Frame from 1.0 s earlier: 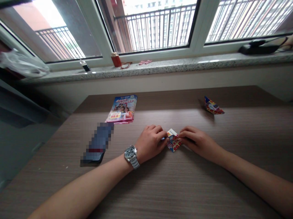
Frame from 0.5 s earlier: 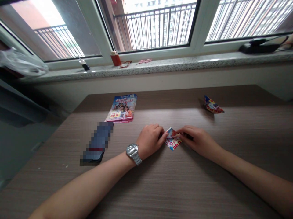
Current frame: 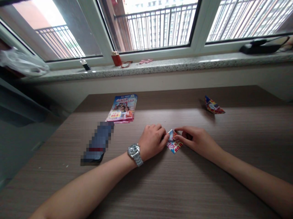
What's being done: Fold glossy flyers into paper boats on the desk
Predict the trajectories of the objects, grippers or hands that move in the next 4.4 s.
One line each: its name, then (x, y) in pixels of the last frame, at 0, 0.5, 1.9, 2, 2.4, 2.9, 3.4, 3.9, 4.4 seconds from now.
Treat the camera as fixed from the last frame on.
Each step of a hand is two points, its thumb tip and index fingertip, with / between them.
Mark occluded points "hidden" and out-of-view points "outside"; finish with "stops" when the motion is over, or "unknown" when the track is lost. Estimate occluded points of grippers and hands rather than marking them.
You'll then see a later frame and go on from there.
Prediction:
left hand: (169, 136)/(165, 137) (171, 138)/(172, 132) (174, 139)/(174, 132) (173, 138)/(173, 133) (174, 139)/(174, 135) (173, 137)/(172, 133) (172, 135)/(172, 132) (171, 131)/(169, 133) (170, 132)/(168, 134)
right hand: (176, 137)/(174, 133) (176, 137)/(172, 131) (180, 135)/(180, 135) (179, 135)/(180, 136) (179, 137)/(179, 136) (181, 134)/(183, 136) stops

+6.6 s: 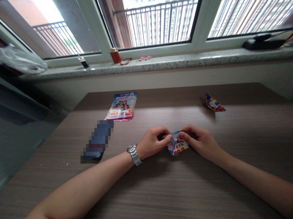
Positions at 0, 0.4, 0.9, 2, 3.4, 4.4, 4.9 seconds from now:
partly folded colorful flyer: (177, 142) (175, 143) (172, 138) (173, 138) (171, 135) (171, 139) (174, 137)
right hand: (180, 135)/(181, 137) (179, 137)/(179, 139) (176, 140)/(174, 137) (178, 138)/(177, 141) (180, 136)/(177, 142) (177, 140)/(175, 143) (180, 137)/(178, 142)

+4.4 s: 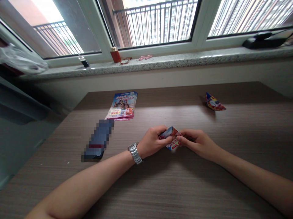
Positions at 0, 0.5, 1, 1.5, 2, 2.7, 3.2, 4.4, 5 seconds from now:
partly folded colorful flyer: (171, 137) (174, 136) (175, 135) (175, 132) (176, 131) (173, 133) (169, 132) (170, 133) (169, 134)
left hand: (174, 138)/(170, 139) (175, 135)/(171, 137) (173, 133)/(172, 138) (170, 130)/(170, 137) (170, 129)/(170, 137) (170, 131)/(170, 136) (171, 131)/(170, 133) (172, 132)/(170, 134) (173, 133)/(170, 134)
right hand: (178, 139)/(175, 142) (180, 136)/(178, 141) (180, 134)/(180, 140) (181, 132)/(180, 137) (182, 130)/(179, 134) (182, 132)/(182, 140) (181, 132)/(180, 133) (182, 133)/(183, 136) (180, 134)/(181, 138)

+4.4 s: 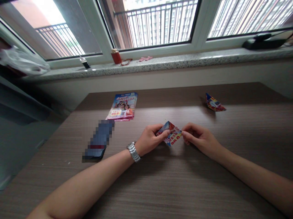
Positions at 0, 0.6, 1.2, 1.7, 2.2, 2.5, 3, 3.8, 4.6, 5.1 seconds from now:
partly folded colorful flyer: (170, 133) (169, 135) (169, 135) (170, 135) (170, 135) (170, 136) (170, 140) (171, 141) stops
right hand: (182, 133)/(183, 137) (180, 135)/(181, 138) (179, 137)/(178, 139) stops

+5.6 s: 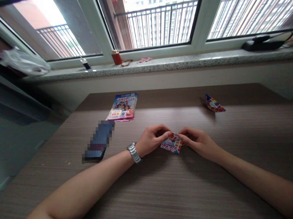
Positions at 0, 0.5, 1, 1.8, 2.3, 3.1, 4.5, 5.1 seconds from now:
partly folded colorful flyer: (172, 142) (173, 142) (174, 138) (176, 132) (173, 126) (175, 132) (175, 134) (176, 136)
left hand: (173, 134)/(173, 136) (173, 134)/(174, 137) (173, 137)/(173, 126) (163, 135)/(175, 128) (169, 130)/(170, 128) (170, 133)/(172, 127) (172, 133)/(173, 129) (171, 134)/(172, 131)
right hand: (179, 137)/(179, 141) (179, 137)/(179, 142) (180, 133)/(180, 138) (184, 127)/(183, 122) (184, 131)/(181, 128) (183, 132)/(179, 127) (180, 134)/(177, 132) (179, 135)/(177, 134)

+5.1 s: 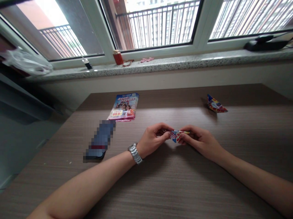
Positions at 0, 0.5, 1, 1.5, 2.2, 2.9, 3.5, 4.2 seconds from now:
left hand: (172, 134)/(173, 132) (173, 137)/(175, 134) (177, 139)/(174, 135) (174, 136)/(175, 134) (175, 138)/(176, 136) (168, 131)/(172, 129) stops
right hand: (180, 136)/(178, 135) (180, 139)/(176, 138) (182, 133)/(180, 132) (182, 132)/(180, 134) (182, 132)/(182, 135) (184, 135)/(184, 132) (183, 133)/(183, 132) (183, 133)/(183, 134)

